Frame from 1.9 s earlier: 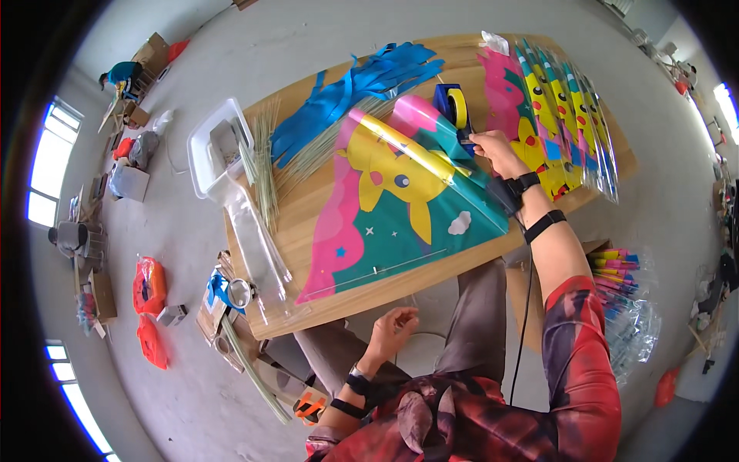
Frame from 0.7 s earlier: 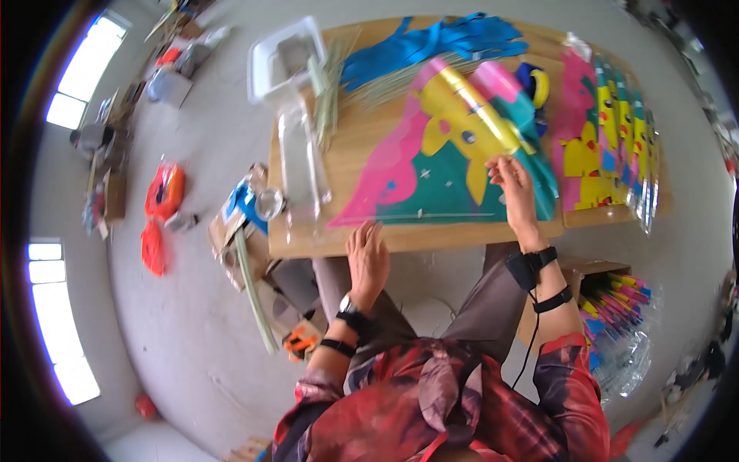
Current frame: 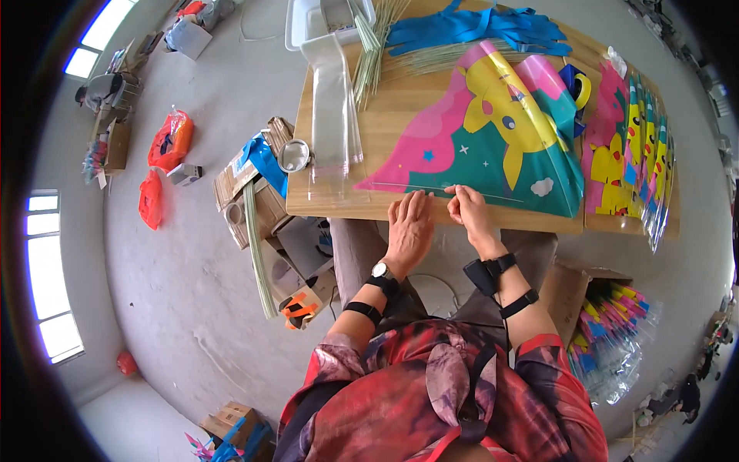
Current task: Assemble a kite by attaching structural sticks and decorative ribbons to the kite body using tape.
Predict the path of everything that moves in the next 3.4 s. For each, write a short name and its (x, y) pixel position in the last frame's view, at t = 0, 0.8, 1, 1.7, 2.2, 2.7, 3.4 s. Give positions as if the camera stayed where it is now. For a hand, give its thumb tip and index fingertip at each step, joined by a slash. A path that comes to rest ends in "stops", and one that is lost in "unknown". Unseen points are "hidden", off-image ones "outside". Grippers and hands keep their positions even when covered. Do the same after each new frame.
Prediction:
black cable: (558, 302) (558, 302) (558, 302) (558, 302) (558, 302) (558, 302) (518, 409)
left hand: (430, 221)/(430, 195) (436, 223)/(442, 196) (437, 221)/(443, 195) (428, 218)/(436, 191) (408, 241)/(419, 220) (431, 248)/(446, 231) (444, 262)/(461, 248)
right hand: (460, 185)/(446, 192) (454, 186)/(448, 190) (456, 183)/(466, 173) (455, 181)/(467, 177) (554, 362)/(558, 359) (473, 404)/(465, 412) (452, 427)/(452, 424)

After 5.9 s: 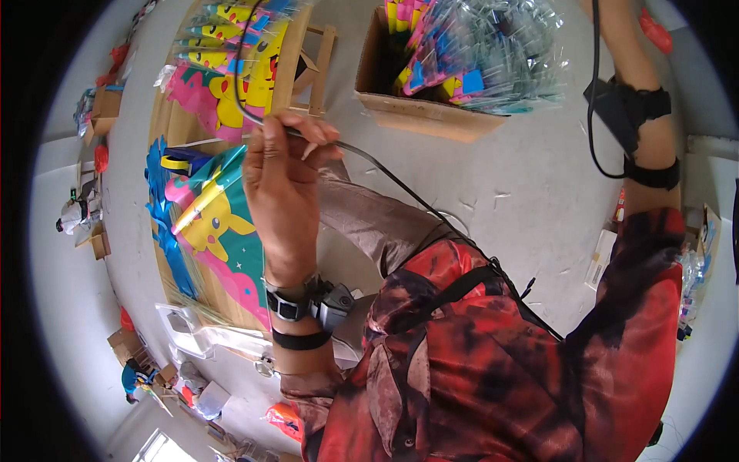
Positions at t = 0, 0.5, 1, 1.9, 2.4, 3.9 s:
black cable: (369, 159) (446, 141) (523, 130) (529, 129) (496, 141) (492, 223)
left hand: (269, 118)/(305, 114) (328, 81)/(365, 76) (428, 128)/(432, 116) (521, 267)/(519, 245) (513, 269)/(523, 267) (364, 240)/(364, 210)

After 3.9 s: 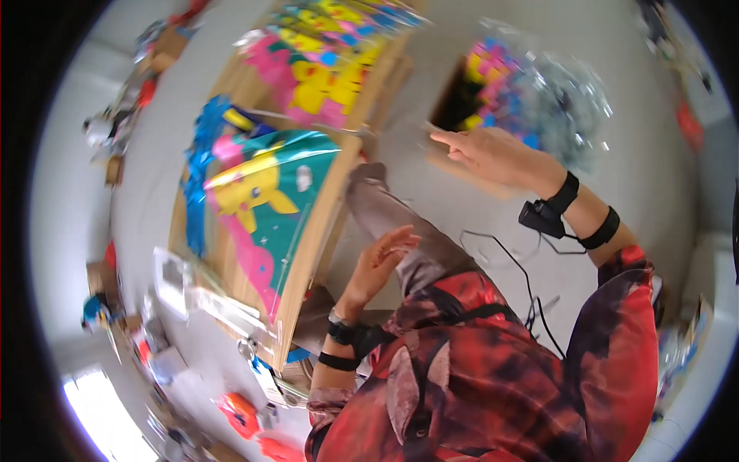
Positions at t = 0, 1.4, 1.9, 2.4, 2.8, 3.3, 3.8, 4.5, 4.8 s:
Pikachu kite sheet: (266, 202) (266, 202) (275, 203) (281, 223) (275, 241) (293, 218) (305, 213) (272, 219) (277, 218)
left hand: (405, 254)/(412, 228) (319, 272)/(297, 262) (322, 270)/(305, 264) (320, 268)/(326, 258) (257, 292)/(247, 286) (275, 225)/(249, 224) (267, 238)/(258, 238) (215, 272)/(217, 273) (216, 273)/(217, 275)
right hand: (458, 159)/(438, 139) (335, 233)/(314, 218) (328, 242)/(308, 234) (335, 256)/(324, 255) (320, 225)/(310, 209) (333, 259)/(318, 246) (341, 249)/(323, 240) (311, 256)/(290, 253) (315, 254)/(292, 250)

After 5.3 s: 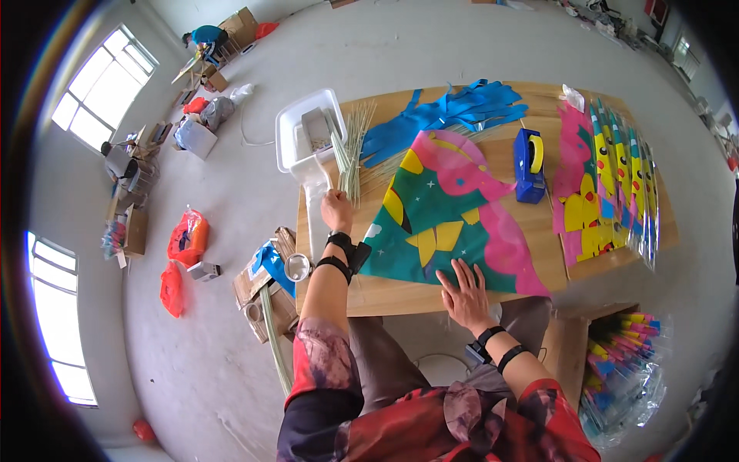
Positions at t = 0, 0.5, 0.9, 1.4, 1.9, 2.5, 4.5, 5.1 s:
thin kite stick: (327, 177) (435, 236) (503, 292) (495, 324) (518, 292) (520, 287) (495, 290) (477, 292)
left hand: (342, 193)/(340, 195) (385, 273)/(382, 271) (414, 308)/(413, 306) (469, 310)/(471, 302) (484, 283)/(485, 281) (489, 279)/(490, 277) (406, 294)/(398, 273) (405, 307)/(400, 284)
right hand: (447, 292)/(440, 271) (456, 293)/(450, 273) (494, 280)/(491, 270) (523, 286)/(514, 290) (546, 295)/(548, 287) (552, 288)/(555, 274) (548, 291)/(548, 271) (546, 289)/(546, 270)

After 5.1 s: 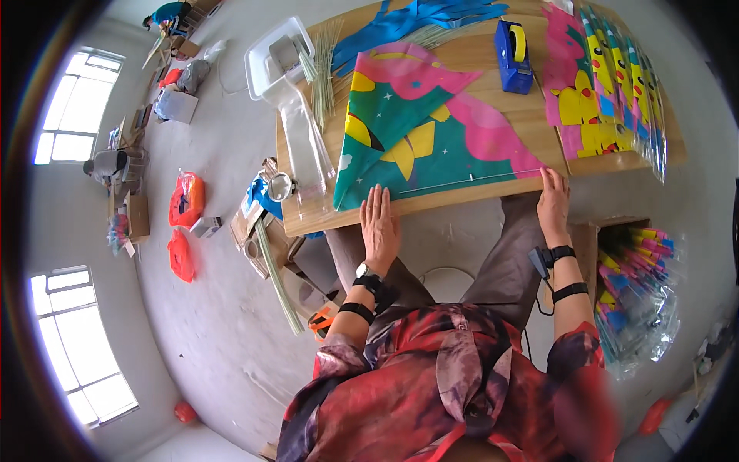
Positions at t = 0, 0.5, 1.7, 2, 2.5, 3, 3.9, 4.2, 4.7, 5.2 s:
thin kite stick: (460, 181) (466, 179) (465, 179) (469, 178) (512, 152) stops
strip of clear tape: hidden hidden hidden hidden hidden hidden (529, 131) (529, 161) (524, 171) (522, 173)
right hand: (546, 190)/(544, 168) (551, 188)/(550, 167) (547, 188)/(545, 166) (546, 187)/(545, 168) (542, 114)/(545, 103) (523, 75)/(525, 79) (530, 189)/(529, 188) (530, 258)/(531, 254) (521, 269)/(522, 266) (517, 264)/(520, 263)

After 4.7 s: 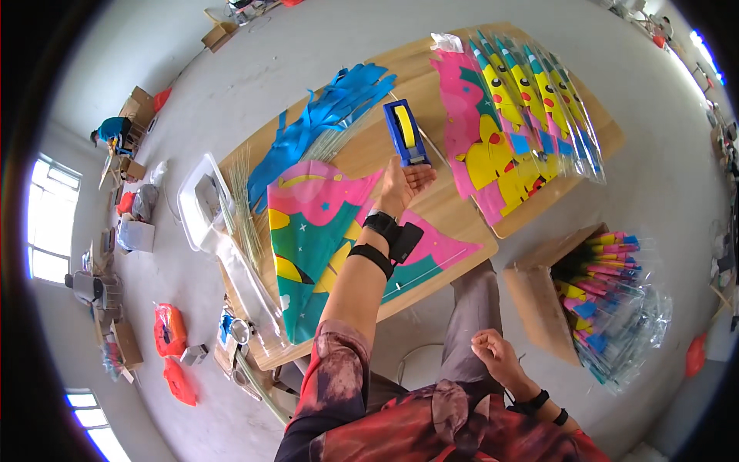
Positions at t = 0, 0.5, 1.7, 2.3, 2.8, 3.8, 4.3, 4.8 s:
strip of clear tape: (450, 254) (450, 257) (387, 307) (394, 305) (397, 301) (396, 287) stops
left hand: (395, 152)/(429, 167) (418, 163)/(421, 169) (298, 328)/(299, 325) (313, 336)/(313, 335) (315, 333)/(315, 331) (324, 319)/(322, 317) stops
right hand: (475, 347)/(476, 343) (472, 341)/(475, 337) (480, 271)/(479, 267) (479, 263)/(479, 259) (479, 258)/(481, 254) (473, 237)/(478, 233) stops

